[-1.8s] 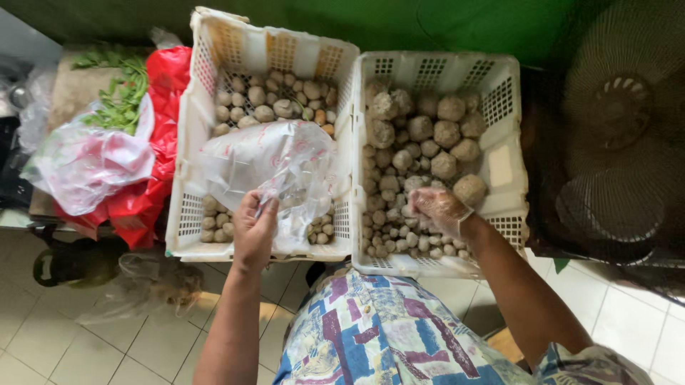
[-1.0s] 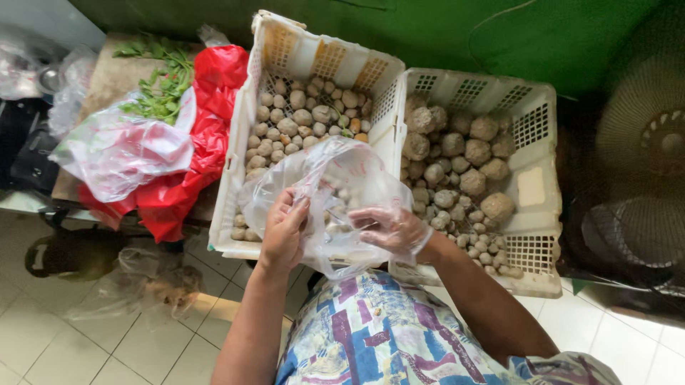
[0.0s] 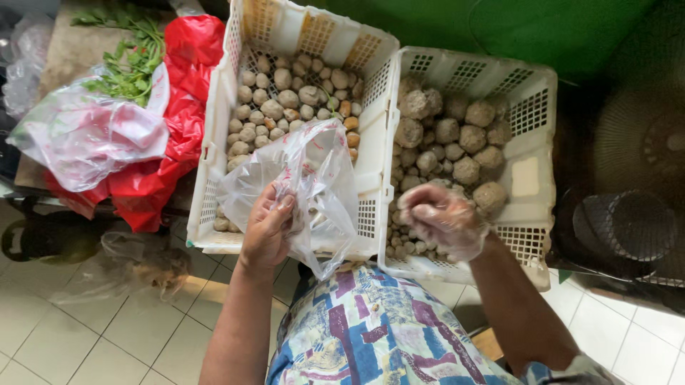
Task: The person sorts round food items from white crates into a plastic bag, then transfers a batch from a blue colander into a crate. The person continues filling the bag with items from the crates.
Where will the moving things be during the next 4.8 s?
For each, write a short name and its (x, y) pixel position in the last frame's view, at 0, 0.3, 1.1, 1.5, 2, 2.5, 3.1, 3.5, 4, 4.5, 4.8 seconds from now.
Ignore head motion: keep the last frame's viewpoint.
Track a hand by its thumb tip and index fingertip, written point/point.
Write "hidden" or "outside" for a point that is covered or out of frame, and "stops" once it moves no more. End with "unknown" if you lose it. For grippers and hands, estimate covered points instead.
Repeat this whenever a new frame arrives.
left hand: (290, 200)/(295, 181) (284, 196)/(288, 174) (286, 202)/(291, 187) (283, 201)/(288, 184) (288, 196)/(292, 178) (285, 207)/(293, 183) (290, 198)/(295, 176) (287, 204)/(292, 185) (279, 203)/(283, 184) (271, 204)/(274, 182) (280, 203)/(285, 184)
right hand: (416, 212)/(405, 207) (316, 185)/(322, 161) (448, 245)/(441, 229) (442, 236)/(443, 231) (387, 203)/(381, 182) (449, 256)/(449, 243) (430, 223)/(426, 222) (434, 200)/(433, 188) (422, 231)/(433, 216) (444, 216)/(439, 217) (459, 221)/(457, 210)

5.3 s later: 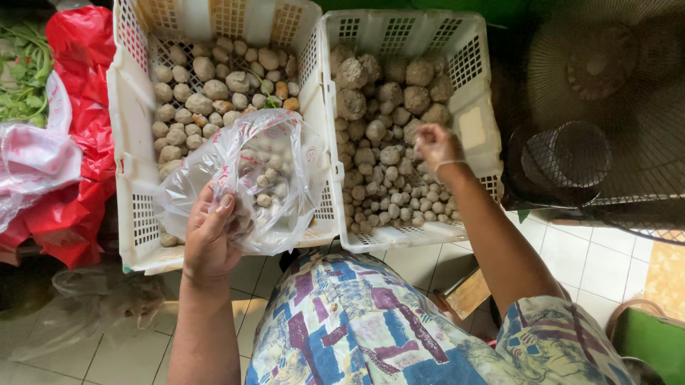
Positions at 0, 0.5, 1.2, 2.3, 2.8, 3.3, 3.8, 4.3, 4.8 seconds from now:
left hand: (229, 198)/(234, 175) (228, 198)/(231, 177) (225, 196)/(230, 176) (227, 195)/(232, 177) (221, 203)/(224, 184) (218, 206)/(220, 186) (218, 208)/(219, 188) (226, 203)/(231, 183) (227, 201)/(230, 181)
right hand: (414, 147)/(412, 139) (391, 171)/(395, 178) (381, 197)/(373, 191) (403, 144)/(397, 153) (412, 179)/(406, 175) (409, 116)/(413, 106) (385, 80)/(387, 79) (434, 183)/(434, 192) (421, 175)/(419, 170)

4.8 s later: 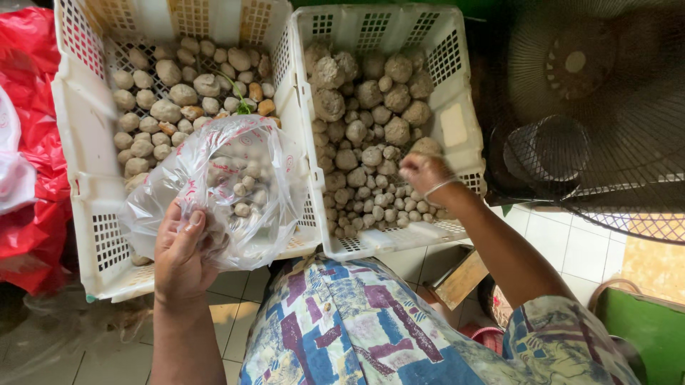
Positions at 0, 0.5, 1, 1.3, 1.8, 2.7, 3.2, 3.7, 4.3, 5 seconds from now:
right hand: (404, 173)/(402, 167) (387, 155)/(388, 149) (405, 194)/(406, 190) (407, 188)/(397, 188) (360, 177)/(348, 178) (408, 196)/(393, 188) (340, 197)/(329, 175) (394, 200)/(383, 190) (369, 173)/(366, 169) (381, 198)/(380, 196)

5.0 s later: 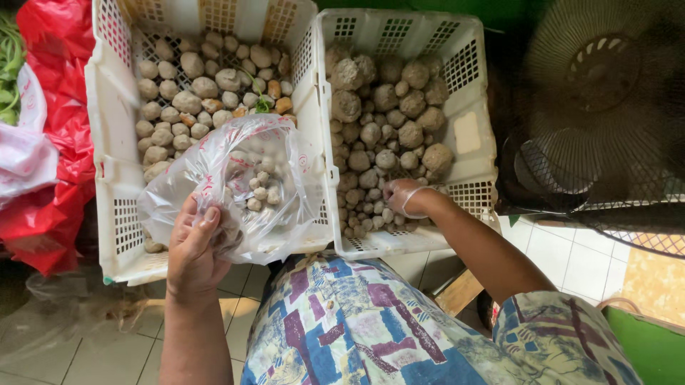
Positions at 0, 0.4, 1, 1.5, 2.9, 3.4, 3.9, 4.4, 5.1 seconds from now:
left hand: (215, 211)/(220, 184) (213, 211)/(218, 188) (211, 212)/(217, 185) (212, 212)/(217, 184) (214, 215)/(221, 185) (215, 216)/(222, 184) (224, 219)/(232, 192) (225, 209)/(233, 185) (197, 208)/(199, 182)
right hand: (389, 202)/(388, 200) (389, 144)/(394, 157) (361, 200)/(345, 195) (394, 127)/(400, 107) (386, 199)/(388, 192) (396, 187)/(394, 195) (362, 182)/(362, 173) (404, 193)/(396, 185) (345, 195)/(340, 198)

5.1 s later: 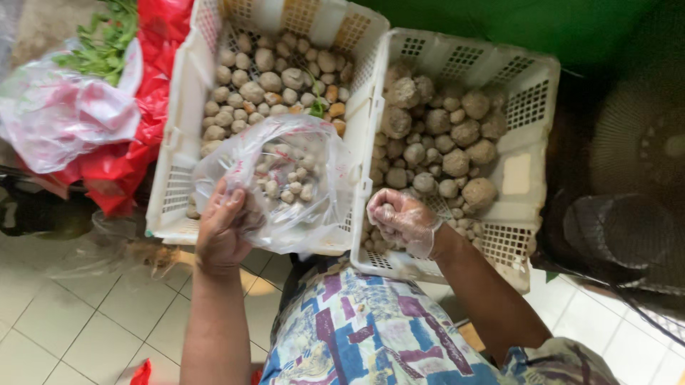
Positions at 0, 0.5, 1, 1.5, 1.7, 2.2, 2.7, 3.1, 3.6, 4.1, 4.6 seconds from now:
left hand: (241, 191)/(248, 167) (238, 194)/(244, 173) (247, 194)/(258, 171) (254, 197)/(264, 177) (255, 197)/(267, 177) (256, 196)/(268, 172) (255, 191)/(262, 175) (249, 196)/(259, 174) (247, 198)/(257, 176) (249, 198)/(261, 176) (253, 198)/(265, 173)
right hand: (379, 210)/(374, 212) (449, 180)/(450, 171) (416, 203)/(414, 196) (418, 222)/(416, 216) (419, 221)/(417, 215) (419, 194)/(401, 196) (420, 206)/(419, 196) (399, 229)/(402, 224) (474, 197)/(477, 194) (455, 225)/(451, 220) (450, 232)/(444, 225)

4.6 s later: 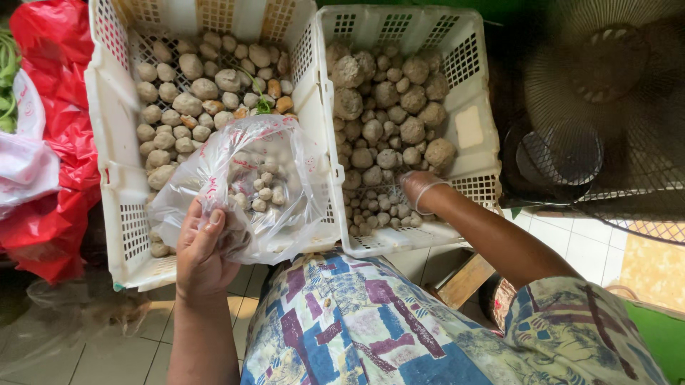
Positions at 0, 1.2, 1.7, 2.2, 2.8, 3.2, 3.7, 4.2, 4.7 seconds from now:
left hand: (219, 213)/(224, 184) (208, 220)/(211, 195) (207, 217)/(210, 191) (208, 216)/(209, 190) (206, 212)/(203, 188) (205, 212)/(205, 188) (218, 212)/(221, 186) (206, 232)/(208, 203) (198, 223)/(197, 203)
right hand: (416, 196)/(409, 191) (425, 186)/(419, 176) (425, 195)/(425, 188) (434, 193)/(425, 187) (334, 185)/(320, 168) (374, 201)/(367, 194) (395, 197)/(378, 190) (340, 188)/(330, 177) (379, 207)/(374, 206)

